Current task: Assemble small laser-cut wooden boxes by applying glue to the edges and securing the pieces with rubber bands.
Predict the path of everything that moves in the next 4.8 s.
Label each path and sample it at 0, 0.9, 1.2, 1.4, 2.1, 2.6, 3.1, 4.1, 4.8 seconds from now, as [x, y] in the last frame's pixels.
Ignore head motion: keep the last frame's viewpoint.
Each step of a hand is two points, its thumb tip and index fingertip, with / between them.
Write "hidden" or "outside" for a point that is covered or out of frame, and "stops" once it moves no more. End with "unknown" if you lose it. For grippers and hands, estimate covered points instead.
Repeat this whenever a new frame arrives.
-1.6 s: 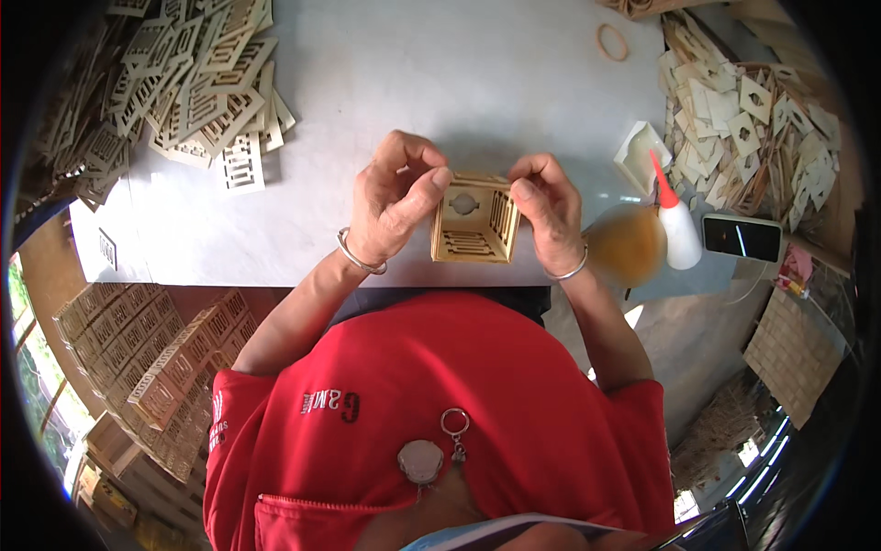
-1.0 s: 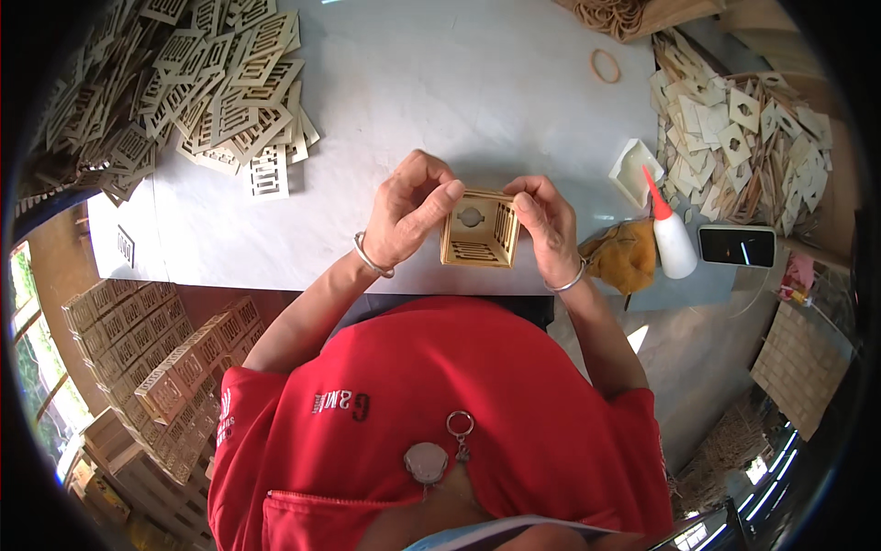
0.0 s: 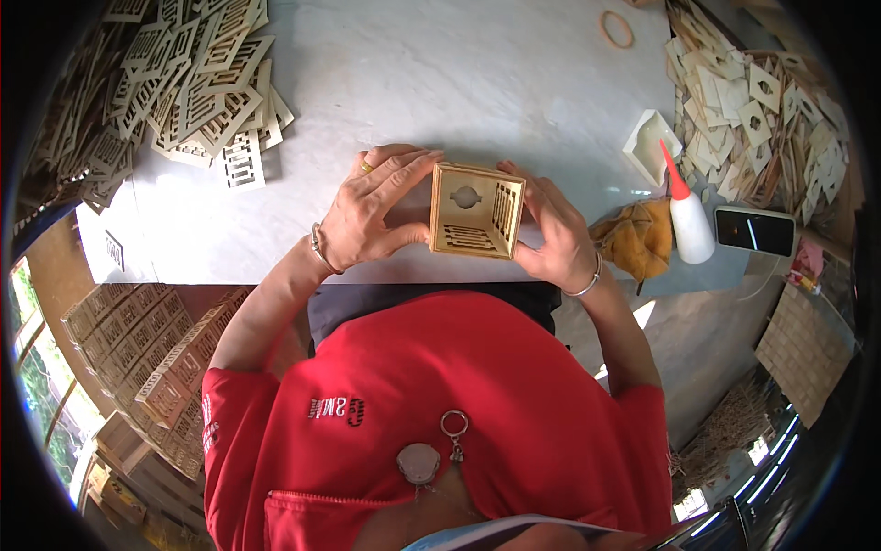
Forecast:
small wooden lattice box: [476, 211] [469, 199] [467, 198] [467, 198] [474, 214] [423, 265] [247, 415] [213, 373] [211, 405]
left hand: [436, 241]/[436, 156] [425, 227]/[428, 151] [424, 227]/[425, 149] [422, 225]/[424, 147] [410, 203]/[426, 210] [346, 217]/[364, 176] [280, 372]/[264, 372] [237, 367]/[232, 371] [226, 269]/[213, 264]
right hand: [502, 231]/[510, 161] [498, 221]/[502, 153] [497, 220]/[499, 152] [496, 220]/[500, 150] [524, 212]/[500, 209] [507, 240]/[481, 218] [360, 319]/[313, 257] [420, 264]/[404, 237] [559, 173]/[564, 140]

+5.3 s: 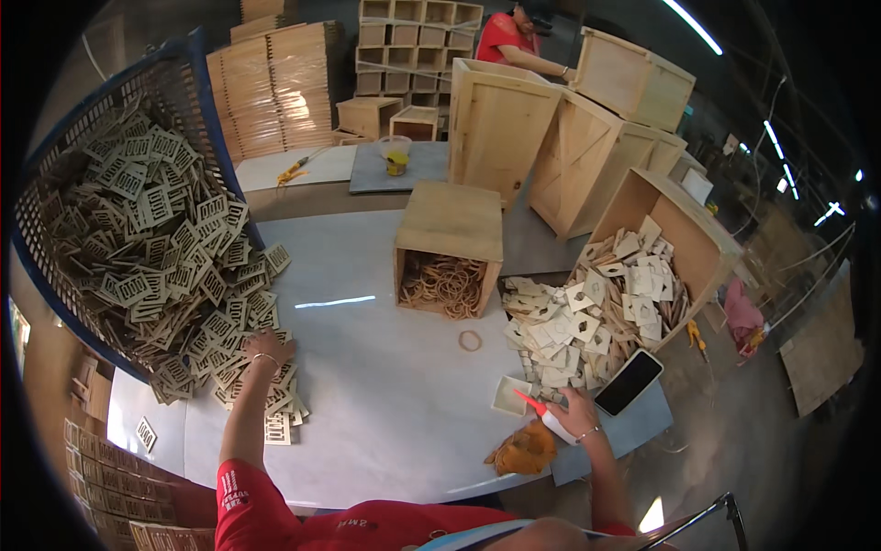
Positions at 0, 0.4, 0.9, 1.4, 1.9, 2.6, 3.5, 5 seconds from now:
white glue bottle with red nozzle: [560, 422] [561, 419] [559, 421] [570, 408] [562, 393] [520, 400] [446, 414] [488, 409]
slotted wooden panel: hidden hidden [220, 162] [323, 396] [351, 441] [362, 490] [362, 453] [353, 449]
left hand: [294, 344]/[264, 330] [288, 354]/[261, 326] [209, 171]/[200, 164] [309, 401]/[308, 389] [342, 429]/[341, 421] [353, 485]/[358, 485] [368, 455]/[370, 457] [348, 451]/[356, 457]
right hand: [548, 406]/[559, 390] [548, 429]/[562, 403] [557, 448]/[573, 412] [569, 425]/[582, 394] [587, 388]/[579, 368] [554, 388]/[532, 370] [472, 412]/[493, 355] [515, 407]/[524, 361]

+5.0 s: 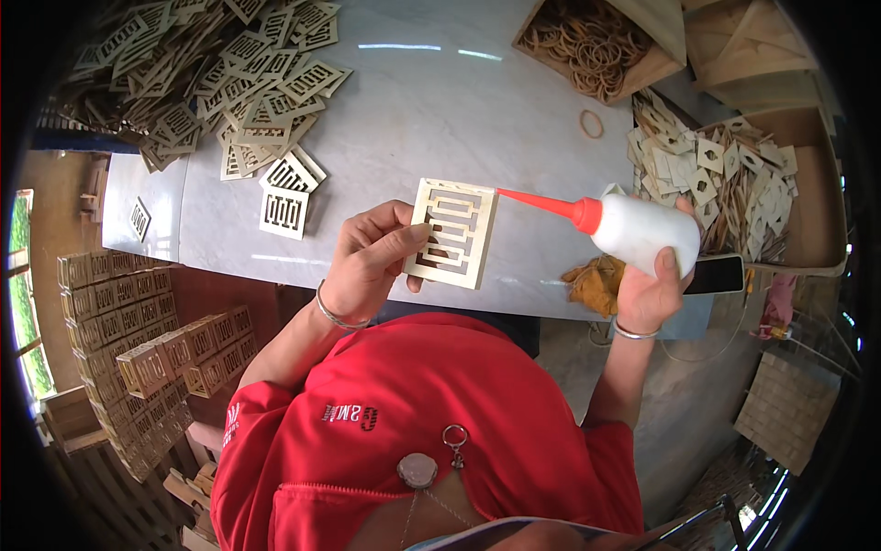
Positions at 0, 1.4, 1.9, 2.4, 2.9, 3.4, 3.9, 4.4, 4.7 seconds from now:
white glue bottle with red nozzle: [640, 234] [627, 251] [632, 244] [614, 195] [605, 227] [631, 242] [628, 222] [605, 224] [613, 236]
slotted wooden panel: [452, 233] [430, 170] [425, 165] stops
slotted wooden panel: [284, 212] [284, 212] [295, 209] [273, 183] [304, 172] [332, 192] [436, 233] [439, 251] [436, 254]
left hand: [419, 227]/[426, 236] [417, 170]/[419, 176] [312, 208]/[292, 188] [272, 211]/[263, 199] [289, 193]/[295, 187] [300, 212]/[312, 193] [407, 227]/[412, 240] [416, 247]/[415, 263] [414, 249]/[414, 262]
right hand: [669, 251]/[679, 196] [664, 273]/[649, 214] [667, 258]/[647, 214] [661, 205]/[633, 163] [651, 242]/[627, 196] [667, 260]/[648, 212] [667, 256]/[680, 168] [632, 260]/[675, 158] [642, 268]/[676, 171]

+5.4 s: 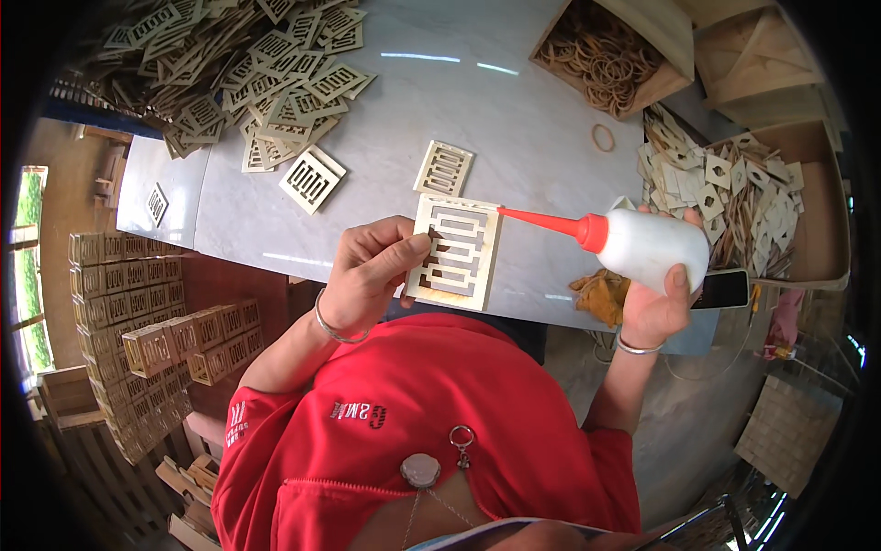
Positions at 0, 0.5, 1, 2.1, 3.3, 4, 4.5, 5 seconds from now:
white glue bottle with red nozzle: [648, 248] [646, 252] [638, 278] [633, 265] [624, 272] [589, 248] [584, 247] [620, 263]
slotted wooden panel: [453, 252] [453, 245] [447, 232] [421, 184] stops
slotted wooden panel: [310, 180] [310, 180] [310, 180] [314, 179] [403, 307] [435, 260] stops
left hand: [420, 237]/[434, 256] [415, 228]/[431, 248] [408, 220]/[421, 239] [328, 201]/[306, 178] [382, 301]/[398, 276] [410, 261]/[406, 254] [415, 268]/[411, 261] [410, 260]/[410, 253]
right hand: [681, 269]/[687, 207] [679, 270]/[683, 209] [669, 300]/[677, 227] [666, 279]/[654, 231] [655, 289]/[647, 232] [616, 271]/[642, 196] [604, 266]/[640, 193] [642, 281]/[667, 218]

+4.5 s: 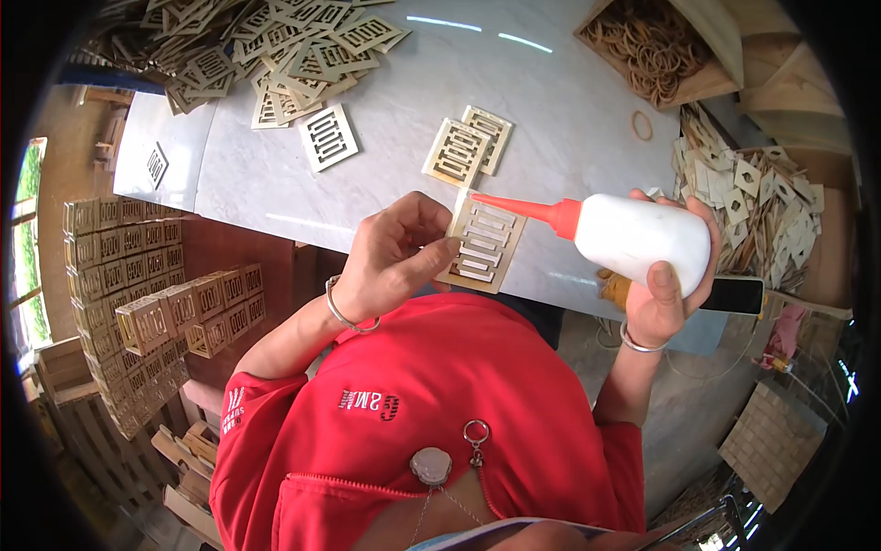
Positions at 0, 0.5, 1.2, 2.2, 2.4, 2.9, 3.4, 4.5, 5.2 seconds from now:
white glue bottle with red nozzle: [637, 241] [666, 261] [661, 262] [660, 272] [665, 268] [654, 260] [653, 253] [651, 244] [661, 238]
slotted wooden panel: [482, 242] [484, 235] [488, 232] [435, 169] stops
slotted wooden panel: [329, 138] [329, 138] [329, 138] [329, 138] [331, 132] [311, 133] [355, 171] [471, 234] [496, 227]
left hand: [453, 244]/[447, 235] [447, 235]/[447, 227] [441, 224]/[448, 220] [408, 169]/[399, 159] [346, 146]/[338, 138] [332, 142]/[300, 140] [333, 174]/[344, 181] [435, 230]/[440, 225] [435, 216]/[448, 218]
right hand: [660, 266]/[695, 194] [687, 283]/[712, 222] [688, 280]/[695, 222] [690, 294]/[685, 233] [693, 288]/[686, 233] [685, 279]/[674, 226] [685, 274]/[682, 216] [675, 268]/[701, 197] [693, 256]/[688, 200]

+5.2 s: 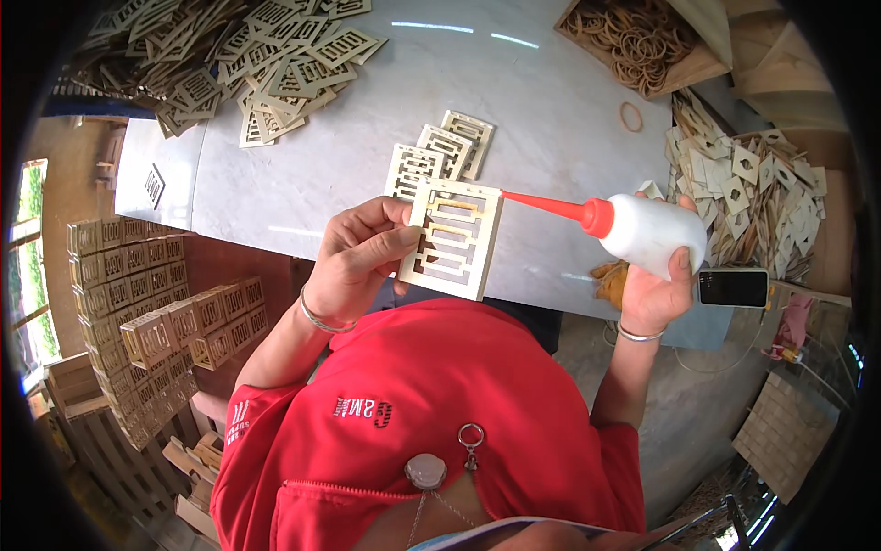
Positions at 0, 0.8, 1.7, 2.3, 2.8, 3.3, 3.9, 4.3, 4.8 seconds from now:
white glue bottle with red nozzle: [650, 234] [637, 268] [672, 283] [680, 284] stops
slotted wooden panel: [450, 238] [442, 226] [506, 228] [505, 226] [506, 226] [510, 229] [506, 230] [505, 230] [519, 228]
square wooden piece with center hole: hidden hidden hidden hidden [714, 183] [707, 182] [708, 194] [714, 202] [603, 173]
left hand: [406, 227]/[420, 227] [399, 216]/[413, 214] [469, 225]/[470, 222] [470, 227]/[469, 224] [472, 229]/[471, 223] [475, 230]/[472, 215] [472, 233]/[470, 215] [471, 235]/[468, 216] [486, 236]/[484, 206]
right hand: [686, 252]/[681, 191] [675, 291]/[677, 213] [692, 280]/[698, 280] [697, 171]/[709, 173] [721, 185]/[725, 183] [711, 190]/[714, 189] [710, 198]/[720, 195] [713, 199]/[719, 202] [601, 175]/[613, 164]

